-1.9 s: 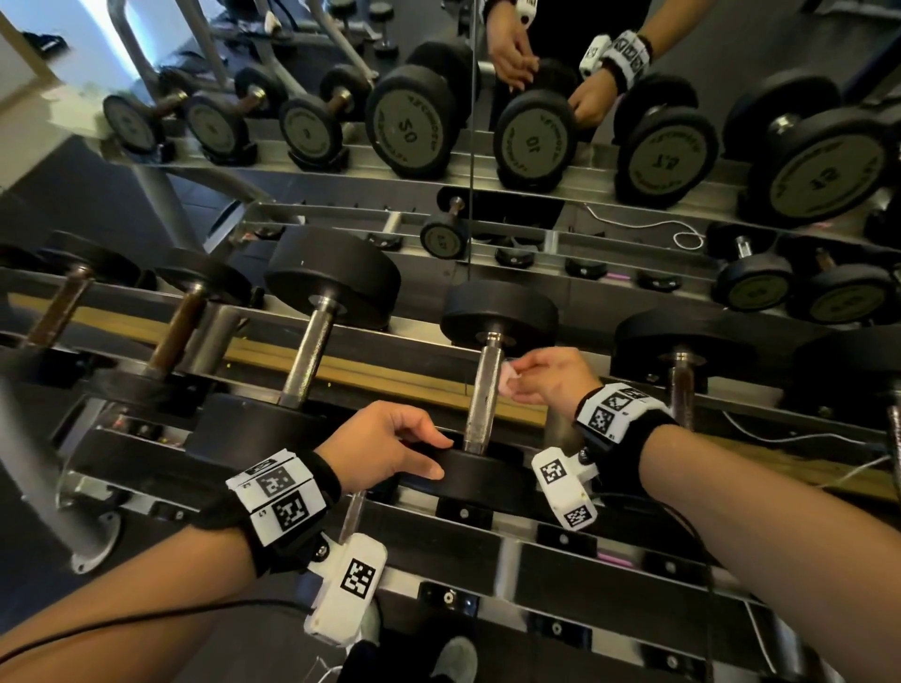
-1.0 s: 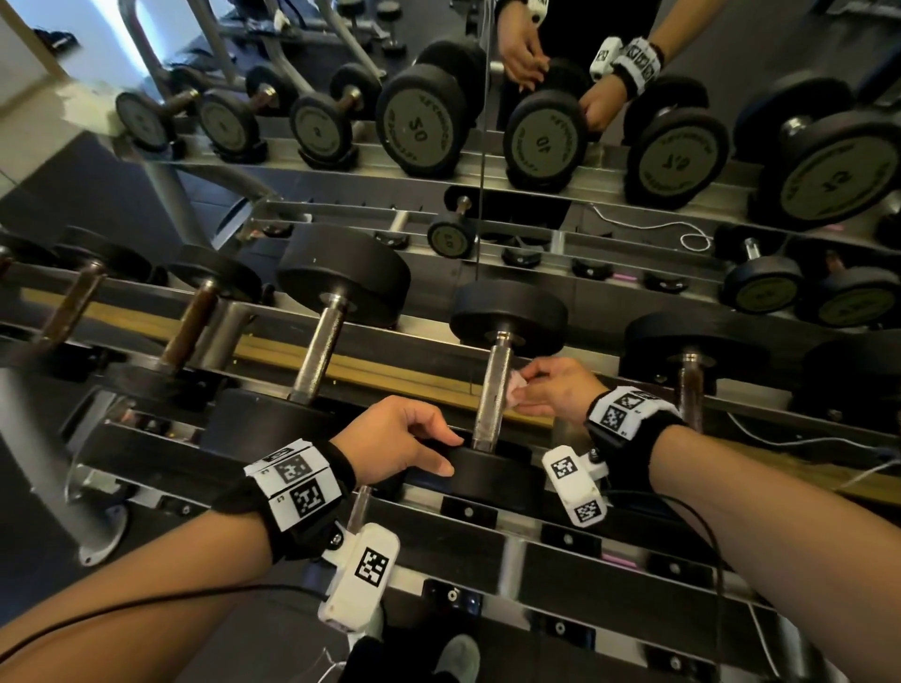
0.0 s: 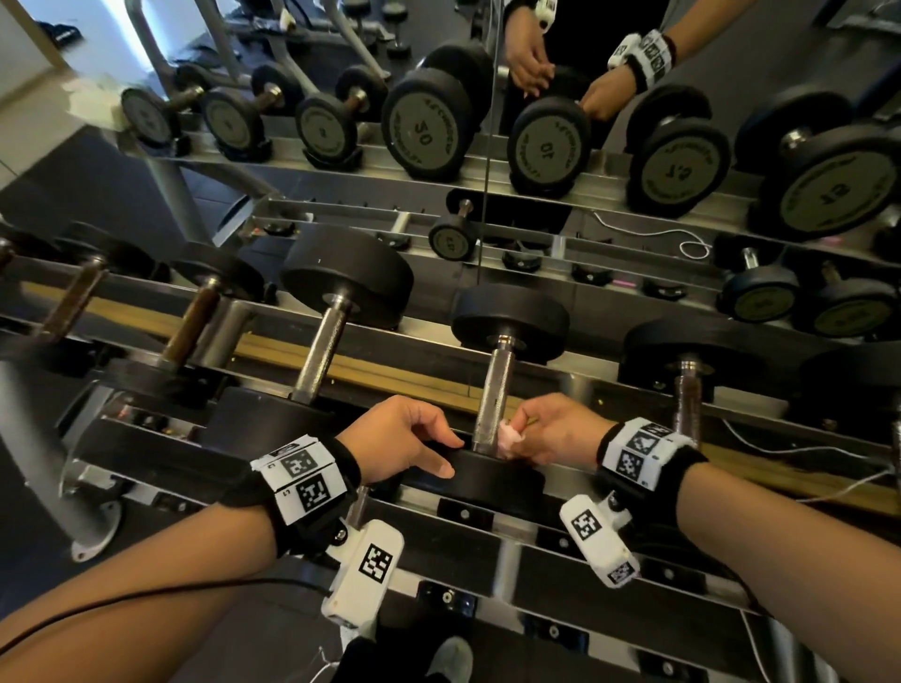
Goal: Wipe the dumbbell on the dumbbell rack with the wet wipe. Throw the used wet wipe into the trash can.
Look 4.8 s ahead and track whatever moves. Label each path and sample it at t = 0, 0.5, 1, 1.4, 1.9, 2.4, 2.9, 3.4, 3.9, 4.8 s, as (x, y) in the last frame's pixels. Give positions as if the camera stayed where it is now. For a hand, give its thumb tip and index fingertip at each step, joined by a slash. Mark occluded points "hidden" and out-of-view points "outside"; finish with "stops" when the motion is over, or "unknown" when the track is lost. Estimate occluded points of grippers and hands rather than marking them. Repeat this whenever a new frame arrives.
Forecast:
crumpled pink-stained wet wipe: (508, 438) (515, 378) (524, 380) (499, 379) (514, 379) (490, 431) (517, 451) (775, 591) outside hidden
left hand: (451, 474)/(461, 454) (450, 473)/(458, 453) (451, 474)/(457, 453) (450, 475)/(457, 451) (450, 473)/(456, 453) (449, 475)/(459, 453) (444, 481)/(453, 462) (607, 494)/(609, 496) outside outside
right hand: (511, 454)/(508, 443) (512, 388)/(508, 376) (523, 386)/(514, 380) (500, 384)/(489, 382) (513, 378)/(501, 369) (500, 437)/(481, 431) (532, 457)/(513, 455) (779, 596)/(795, 593) outside outside

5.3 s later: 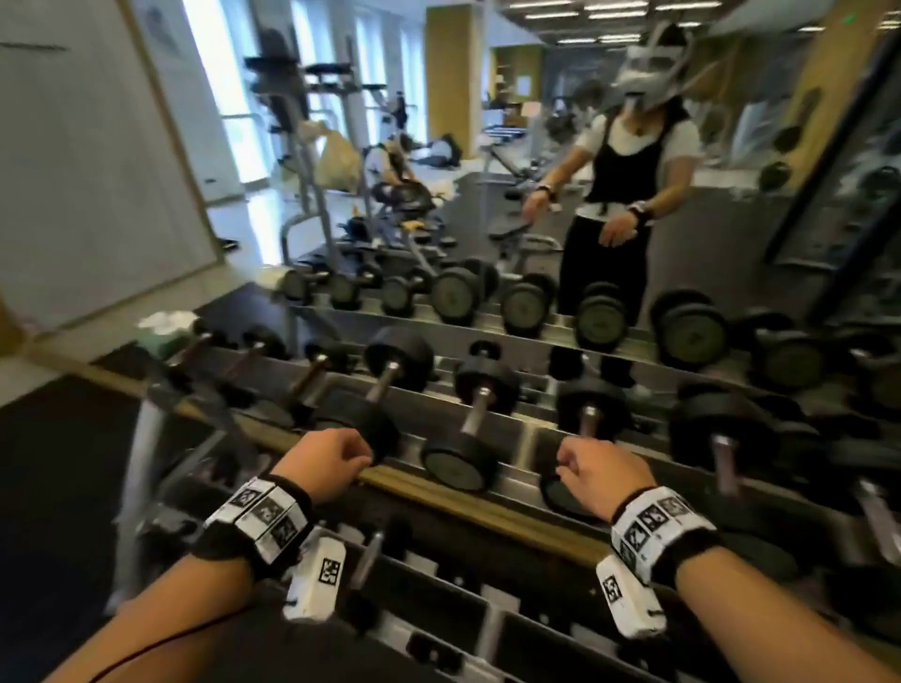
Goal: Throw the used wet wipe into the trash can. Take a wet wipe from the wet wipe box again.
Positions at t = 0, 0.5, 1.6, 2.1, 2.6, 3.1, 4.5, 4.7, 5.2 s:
left hand: (371, 463)/(368, 463) (93, 453)/(94, 453) (143, 329)/(137, 309) (163, 342)/(165, 321) stops
right hand: (556, 469)/(558, 467) (231, 402)/(239, 401) (159, 317)/(152, 313) (173, 326)/(175, 330) (173, 326)/(177, 330) (173, 329)/(179, 332) (167, 328)/(166, 324) (167, 321)/(165, 317) (166, 313)/(168, 314)

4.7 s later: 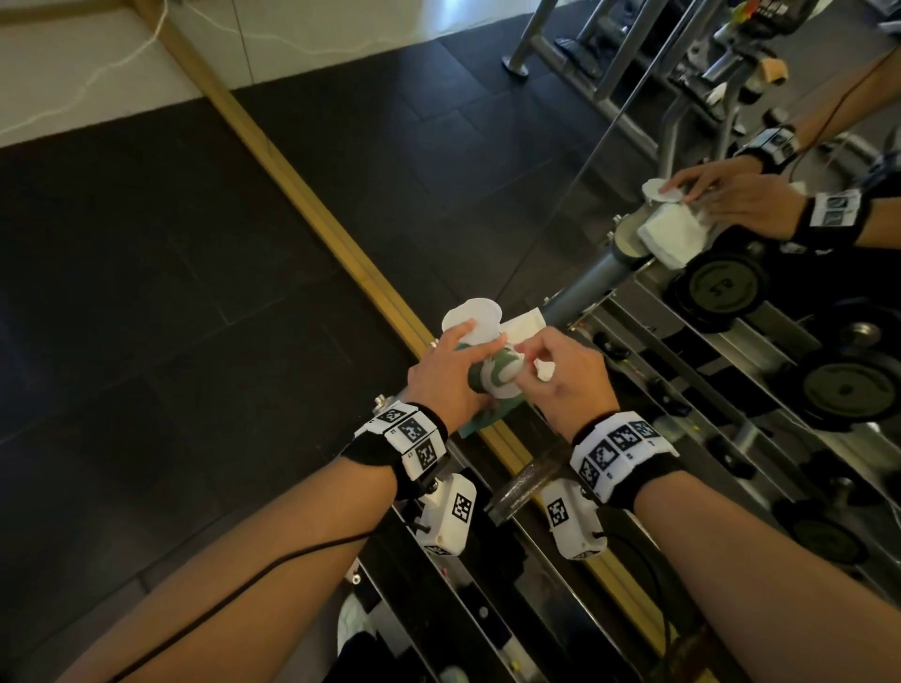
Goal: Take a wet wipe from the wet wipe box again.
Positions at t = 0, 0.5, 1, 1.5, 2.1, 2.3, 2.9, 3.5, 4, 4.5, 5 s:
white wet wipe sheet: (515, 368) (519, 373) (568, 390) (898, 518) outside hidden hidden hidden hidden hidden hidden
left hand: (495, 402)/(502, 340) (491, 405)/(503, 341) (493, 397)/(495, 343) (825, 517)/(898, 446) outside unknown
right hand: (519, 371)/(527, 370) (530, 355)/(534, 360) (602, 350)/(596, 362) outside outside unknown

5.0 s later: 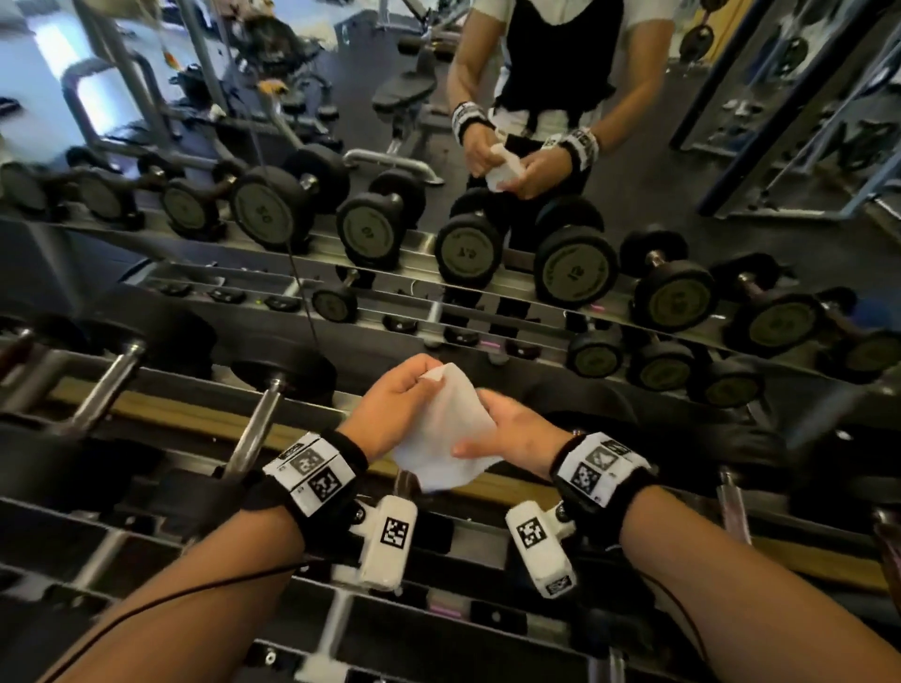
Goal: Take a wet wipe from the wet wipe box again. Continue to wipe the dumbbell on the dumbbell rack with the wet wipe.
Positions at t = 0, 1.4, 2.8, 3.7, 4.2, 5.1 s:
white wet wipe sheet: (448, 430) (453, 429) (407, 414) (446, 461) (433, 452) (436, 437)
left hand: (438, 380)/(445, 386) (391, 491)/(380, 459) (380, 522)/(373, 498) stops
right hand: (451, 453)/(451, 409) (468, 422)/(453, 402) (435, 417)/(409, 403) (460, 442)/(444, 447) (433, 462)/(423, 431) (442, 482)/(443, 474)

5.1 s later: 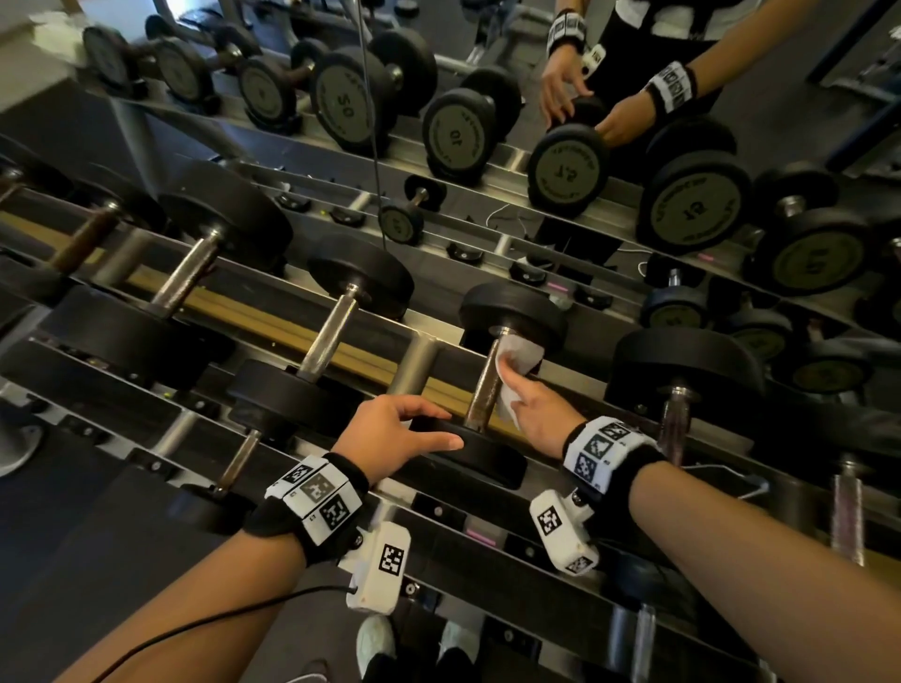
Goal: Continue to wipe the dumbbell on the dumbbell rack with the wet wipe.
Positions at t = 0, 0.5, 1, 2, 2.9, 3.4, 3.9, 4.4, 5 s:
white wet wipe sheet: (515, 369) (514, 418) (508, 386) (514, 390) (524, 390) (530, 389) (510, 391) (545, 386) (527, 385)
left hand: (457, 446)/(450, 419) (460, 445)/(455, 417) (458, 444)/(450, 418) (457, 445)/(450, 419) (456, 445)/(450, 416) (458, 446)/(451, 418) (456, 446)/(450, 421) (466, 436)/(459, 392) (518, 379)/(513, 373)
right hand: (518, 417)/(517, 409) (509, 419)/(493, 416) (526, 444)/(540, 427) (508, 400)/(495, 380) unknown

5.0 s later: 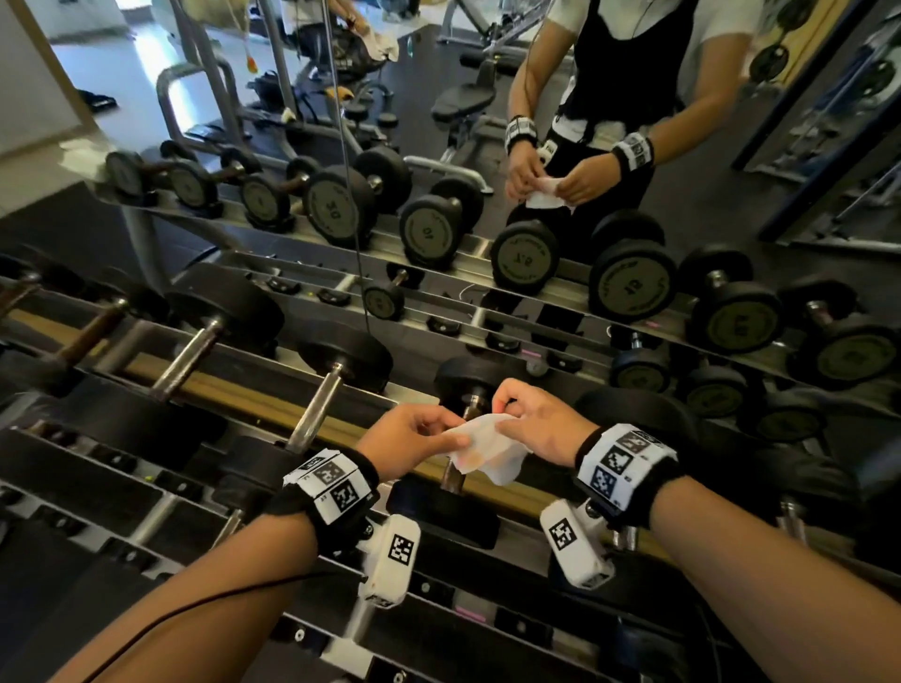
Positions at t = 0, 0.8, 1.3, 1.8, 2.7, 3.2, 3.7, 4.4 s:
white wet wipe sheet: (489, 446) (433, 415) (459, 416) (434, 465) (442, 472) (450, 432) (410, 468) (429, 462)
left hand: (478, 441)/(477, 437) (417, 416)/(435, 400) (446, 427)/(472, 417) (424, 467)/(449, 476) (418, 474)/(438, 482) (431, 458)/(463, 448) (412, 458)/(436, 463) (437, 453)/(456, 443)
right hand: (499, 427)/(495, 422) (458, 516)/(460, 478) (450, 517)/(451, 484) stops

